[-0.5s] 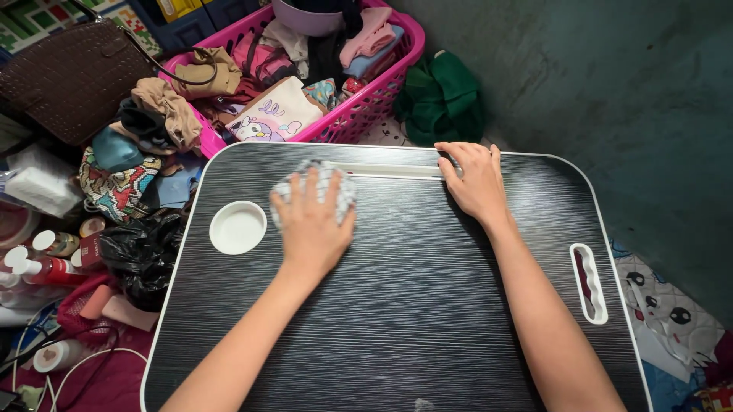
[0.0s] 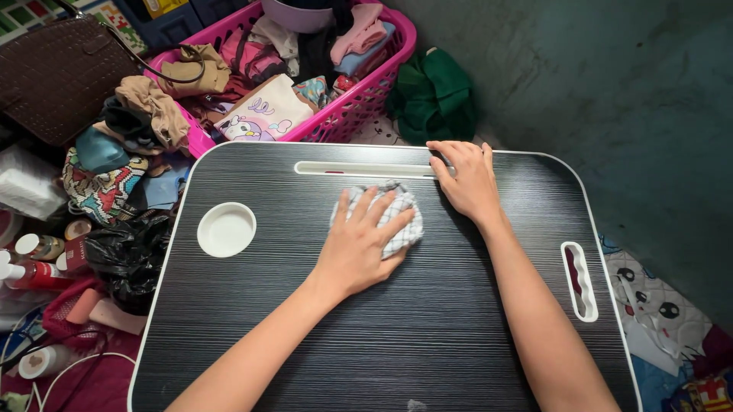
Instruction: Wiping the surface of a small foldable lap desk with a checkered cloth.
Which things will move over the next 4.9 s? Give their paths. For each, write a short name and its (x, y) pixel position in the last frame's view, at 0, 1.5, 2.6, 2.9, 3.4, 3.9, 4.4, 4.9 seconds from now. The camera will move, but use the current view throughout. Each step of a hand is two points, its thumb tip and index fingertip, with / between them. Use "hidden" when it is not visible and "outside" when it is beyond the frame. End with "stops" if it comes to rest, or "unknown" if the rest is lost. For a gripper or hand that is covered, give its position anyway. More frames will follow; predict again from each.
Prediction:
white and grey checkered cloth: (379, 219) (392, 298) (257, 344) (343, 336) (365, 351) (182, 331) (321, 309) (307, 289)
left hand: (408, 250)/(414, 212) (417, 345)/(434, 300) (300, 366)/(276, 325) (381, 370)/(370, 319) (398, 404)/(407, 354) (232, 335)/(201, 304) (364, 330)/(343, 287) (350, 309)/(330, 268)

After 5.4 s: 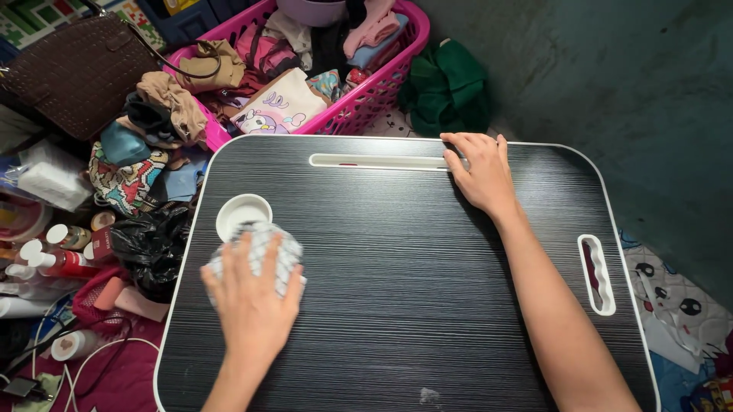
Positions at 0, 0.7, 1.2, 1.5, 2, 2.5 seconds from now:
white and grey checkered cloth: (257, 261) (313, 212) (259, 161) (303, 160) (388, 159) (395, 184)
left hand: (297, 271)/(273, 239) (351, 233)/(338, 192) (294, 162)/(263, 131) (337, 165)/(313, 132) (422, 175)/(408, 137) (427, 211)/(426, 173)

